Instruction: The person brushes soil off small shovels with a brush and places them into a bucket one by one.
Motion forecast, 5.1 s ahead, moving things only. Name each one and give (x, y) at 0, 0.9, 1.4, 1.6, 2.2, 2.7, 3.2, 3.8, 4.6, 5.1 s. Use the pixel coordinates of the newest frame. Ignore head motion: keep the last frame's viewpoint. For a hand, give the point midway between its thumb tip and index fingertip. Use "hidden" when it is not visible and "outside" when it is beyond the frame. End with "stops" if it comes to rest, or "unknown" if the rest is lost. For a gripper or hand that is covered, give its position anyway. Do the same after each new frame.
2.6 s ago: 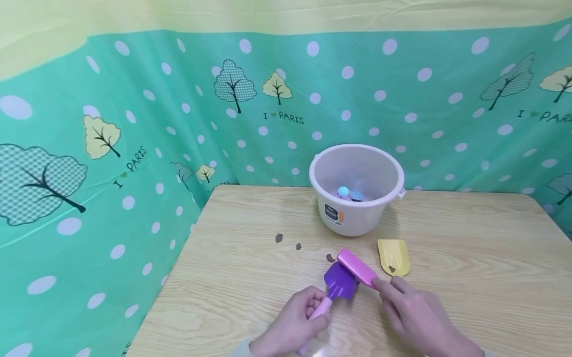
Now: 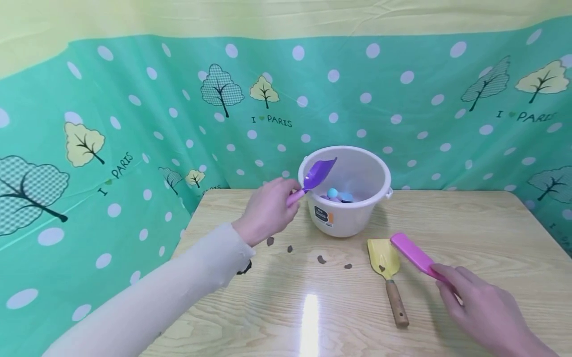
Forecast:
purple shovel with pink handle: (309, 184) (350, 186) (356, 197) (354, 197) (348, 196) (343, 196) stops
pink brush: (423, 261) (430, 263) (433, 262) (434, 262) (431, 261) (434, 260) (437, 259) (443, 259) (455, 255) (461, 255)
light blue shovel: (339, 194) (339, 194) (328, 188) (323, 185) (312, 179) hidden hidden (319, 184) stops
left hand: (297, 197) (336, 187) (348, 188) (351, 189) (347, 197) (342, 191) (324, 186) (322, 217) (365, 286) (385, 301)
right hand: (436, 281) (444, 284) (447, 282) (448, 282) (447, 282) (448, 280) (450, 279) (456, 278) (470, 277) (477, 276)

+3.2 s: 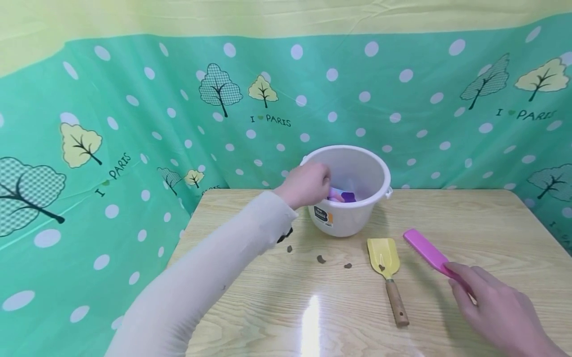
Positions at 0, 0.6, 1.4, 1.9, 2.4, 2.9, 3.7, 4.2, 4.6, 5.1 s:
yellow shovel with wooden handle: (388, 276) (388, 276) (388, 276) (388, 276) (388, 275) (387, 275) (386, 273) (386, 274) (386, 274) (376, 276)
pink brush: (437, 259) (443, 258) (455, 255) (461, 255) (458, 256) (457, 258) (453, 260) (450, 260) (443, 260) (420, 266)
left hand: (323, 185) (322, 217) (365, 286) (385, 301) (407, 315) (402, 316) (383, 304) (376, 297) (378, 288) (367, 287)
right hand: (451, 279) (456, 278) (470, 276) (477, 275) (475, 276) (472, 278) (469, 281) (465, 281) (457, 282) (433, 286)

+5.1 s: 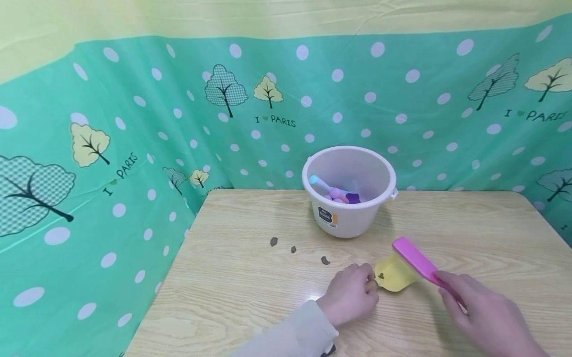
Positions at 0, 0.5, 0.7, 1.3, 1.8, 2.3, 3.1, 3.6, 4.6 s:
yellow shovel with wooden handle: (381, 278) (362, 279) (356, 277) (350, 282) (347, 282) (346, 282) (347, 281) stops
pink brush: (425, 269) (397, 279) (387, 282) (374, 288) (385, 280) (395, 271) (373, 286) (389, 275) (403, 264)
left hand: (371, 289) (352, 291) (346, 289) (338, 293) (334, 293) (331, 293) (333, 294) (333, 293) (339, 295)
right hand: (439, 289) (410, 299) (400, 302) (387, 308) (395, 299) (405, 288) (382, 302) (398, 294) (416, 285)

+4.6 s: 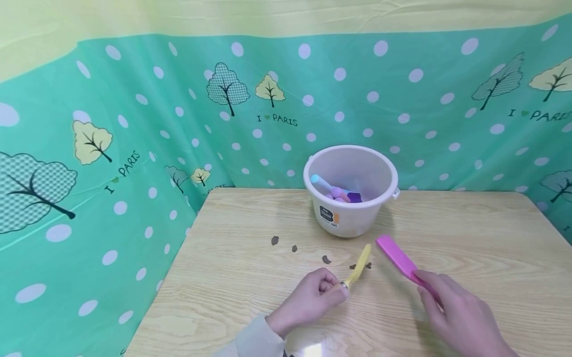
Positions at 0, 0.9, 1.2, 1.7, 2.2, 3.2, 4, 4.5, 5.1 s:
yellow shovel with wooden handle: (351, 280) (353, 285) (351, 284) (350, 284) (351, 284) (352, 287) (346, 281) (337, 273) (339, 259)
pink brush: (405, 265) (376, 284) (378, 282) (391, 274) (396, 271) (387, 278) (401, 268) (419, 267) (425, 270)
left hand: (341, 295) (345, 299) (344, 302) (342, 303) (342, 303) (345, 304) (338, 300) (327, 287) (323, 274)
right hand: (418, 286) (387, 301) (389, 300) (401, 295) (405, 291) (397, 298) (418, 288) (431, 282) (435, 285)

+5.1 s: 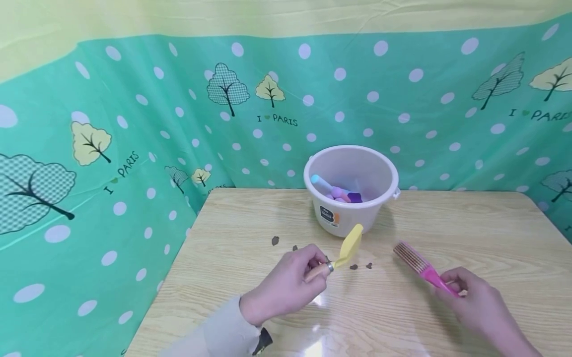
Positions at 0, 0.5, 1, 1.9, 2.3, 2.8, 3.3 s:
yellow shovel with wooden handle: (340, 260) (350, 227) (349, 179) (345, 178) (346, 187) (350, 190) (351, 190)
pink brush: (425, 271) (433, 264) (432, 262) (434, 262) (432, 267) stops
left hand: (323, 275) (333, 241) (335, 193) (335, 182) (334, 185) (333, 191) (329, 188)

